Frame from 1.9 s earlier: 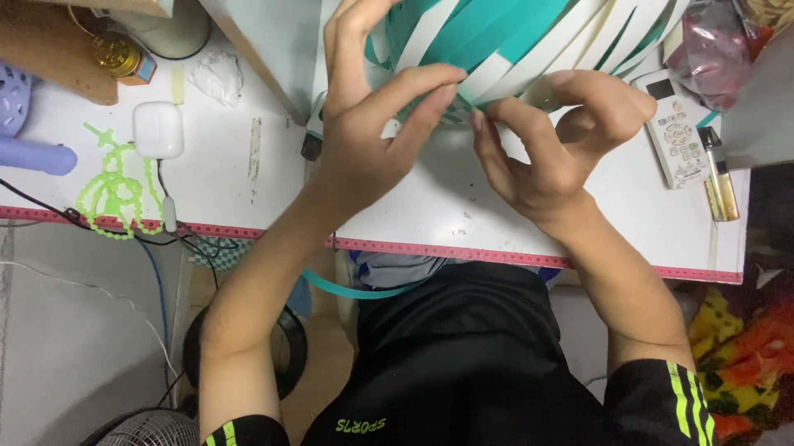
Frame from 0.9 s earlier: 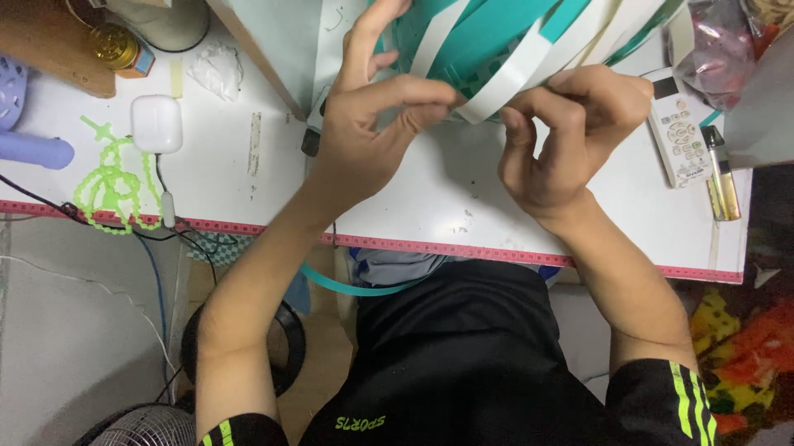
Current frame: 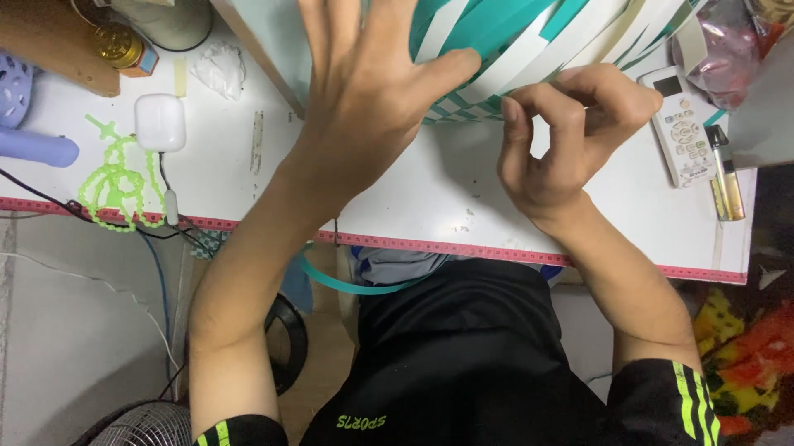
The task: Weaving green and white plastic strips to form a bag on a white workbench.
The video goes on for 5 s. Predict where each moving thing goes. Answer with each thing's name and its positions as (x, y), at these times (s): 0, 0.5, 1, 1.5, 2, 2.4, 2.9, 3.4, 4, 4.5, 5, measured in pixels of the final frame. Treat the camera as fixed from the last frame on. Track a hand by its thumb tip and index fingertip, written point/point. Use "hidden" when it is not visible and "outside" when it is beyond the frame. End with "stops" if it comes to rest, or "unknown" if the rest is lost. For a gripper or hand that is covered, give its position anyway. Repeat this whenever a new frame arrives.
left hand: (377, 56)/(435, 75) (396, 49)/(423, 86) (425, 52)/(434, 93) (422, 55)/(455, 81) (482, 57)/(469, 91) (391, 58)/(426, 89) (418, 58)/(438, 87) (456, 58)/(454, 94) (436, 66)/(432, 102) (409, 41)/(452, 72) (417, 6)/(428, 44)
right hand: (528, 97)/(524, 93) (525, 94)/(522, 94) (522, 96)/(521, 95) (530, 94)/(529, 95) (544, 103)/(542, 100) (533, 96)/(533, 95) (530, 96)/(530, 97) (530, 96)/(526, 99) (533, 92)/(526, 97) (586, 105)/(613, 77) (668, 38)/(691, 3)

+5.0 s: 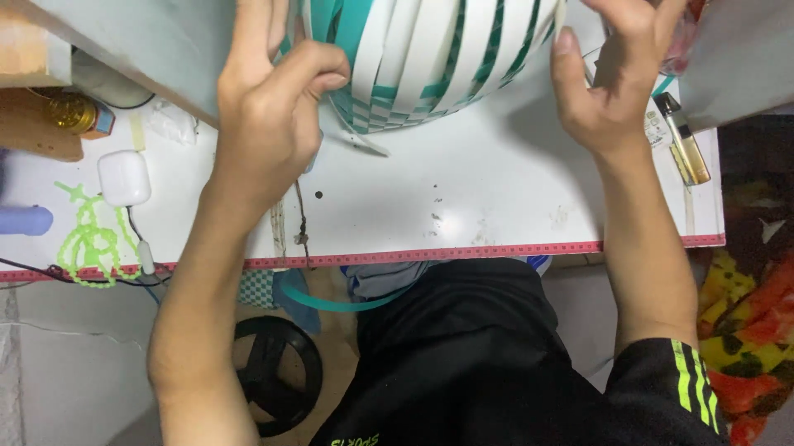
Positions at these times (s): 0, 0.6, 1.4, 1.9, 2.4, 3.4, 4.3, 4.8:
green and white woven bag: (428, 50) (421, 45) (427, 45) (440, 50) (440, 48) (413, 58) (402, 71) (428, 75)
left hand: (313, 43)/(331, 76) (300, 46)/(317, 75) (299, 46)/(322, 77) (291, 47)/(312, 71) (297, 32)/(315, 52) (306, 6)/outside (255, 42)/(292, 27) (269, 31)/(289, 34)
right hand: (572, 28)/outside (533, 56)/(533, 23) (499, 102)/outside (537, 101)/outside (564, 84)/outside (482, 131)/(559, 39) (515, 140)/(515, 102) (452, 174)/(503, 126)

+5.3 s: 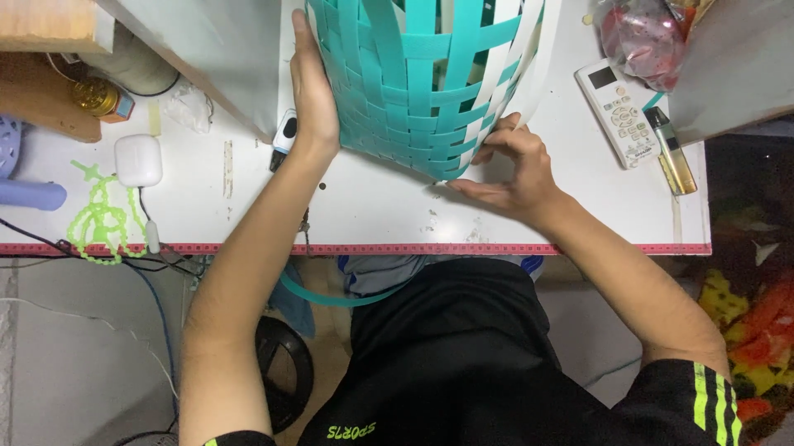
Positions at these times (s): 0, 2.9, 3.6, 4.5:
green and white woven bag: (422, 77) (432, 35) (456, 41) (445, 41)
long green plastic strip: hidden outside (526, 88) (466, 192)
left hand: (294, 19)/(348, 2) (343, 45)/outside (349, 75)/(334, 35) (337, 31)/(362, 30)
right hand: (450, 184)/(489, 141) outside/(615, 1) (525, 101)/(544, 92) (510, 230)/(517, 227)

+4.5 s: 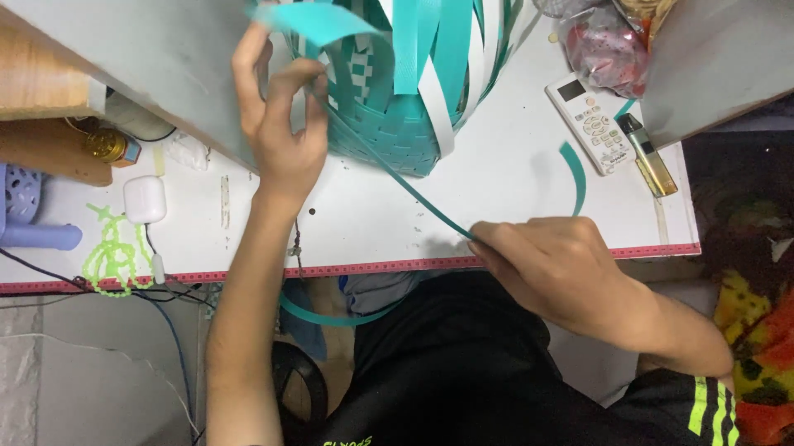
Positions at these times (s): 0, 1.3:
left hand: (305, 77)/(327, 75) (299, 69)/(304, 64)
right hand: (478, 243)/(484, 241) (461, 190)/(464, 203)

